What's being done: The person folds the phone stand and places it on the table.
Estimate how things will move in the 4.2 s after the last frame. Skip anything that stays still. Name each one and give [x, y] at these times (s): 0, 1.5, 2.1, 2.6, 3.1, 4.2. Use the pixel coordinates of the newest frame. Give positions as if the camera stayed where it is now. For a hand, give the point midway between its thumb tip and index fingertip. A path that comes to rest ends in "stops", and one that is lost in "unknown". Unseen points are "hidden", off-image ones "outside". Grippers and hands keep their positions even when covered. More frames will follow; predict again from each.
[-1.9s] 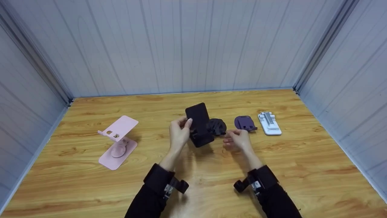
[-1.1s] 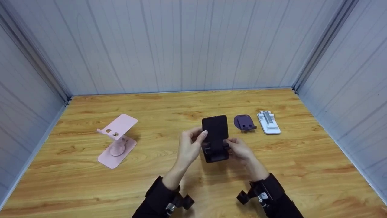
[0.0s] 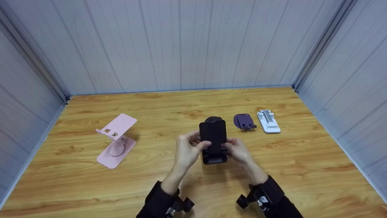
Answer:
left hand: [207, 137] [207, 135] [206, 135] [204, 133] [202, 132] [200, 131]
right hand: [218, 142] [214, 143] [216, 142] [214, 142] [211, 147] [211, 149]

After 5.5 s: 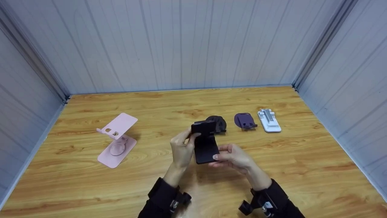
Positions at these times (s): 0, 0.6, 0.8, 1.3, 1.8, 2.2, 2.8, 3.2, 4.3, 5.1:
black rectangular phone stand: [205, 141] [204, 142] [204, 141] [207, 140] [206, 141] [207, 142] [210, 142] [212, 140] [217, 137] [217, 135]
left hand: [197, 129] [195, 128] [195, 128] [195, 123] [195, 124] [195, 126] [200, 130] [202, 132] [207, 137] [208, 138]
right hand: [209, 155] [208, 155] [209, 155] [210, 151] [209, 153] [211, 151] [213, 149] [215, 147] [217, 142] [223, 133]

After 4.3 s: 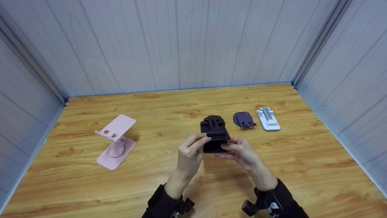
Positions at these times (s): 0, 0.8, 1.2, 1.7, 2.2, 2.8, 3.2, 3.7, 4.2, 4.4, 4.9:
black rectangular phone stand: [215, 136] [215, 135] [216, 135] [219, 131] [218, 131] [217, 132] [216, 132] [215, 132] [216, 130] [214, 129] [206, 127]
left hand: [205, 137] [206, 138] [207, 139] [210, 133] [207, 132] [211, 137] [211, 139] [210, 140] [208, 138] [206, 137] [196, 133]
right hand: [215, 142] [221, 132] [221, 133] [227, 130] [227, 131] [223, 135] [223, 138] [221, 138] [221, 137] stops

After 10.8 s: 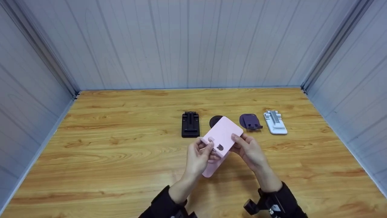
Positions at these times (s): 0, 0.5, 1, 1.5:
pink phone stand: [220, 145] [225, 144] [233, 144] hidden
left hand: [212, 141] [219, 144] [225, 149] unknown
right hand: [227, 134] [233, 131] [243, 127] unknown

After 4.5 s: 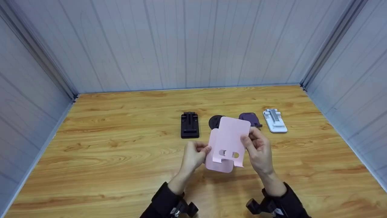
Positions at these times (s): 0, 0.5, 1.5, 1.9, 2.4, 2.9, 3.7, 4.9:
pink phone stand: [227, 144] [225, 136] [222, 135] [221, 137] [220, 138] [218, 140] stops
left hand: [208, 147] [207, 142] [201, 140] [200, 141] [201, 141] [200, 141] [200, 140] [201, 137]
right hand: [237, 133] [233, 132] [229, 145] [226, 146] [224, 147] [221, 149] [218, 150] [215, 150]

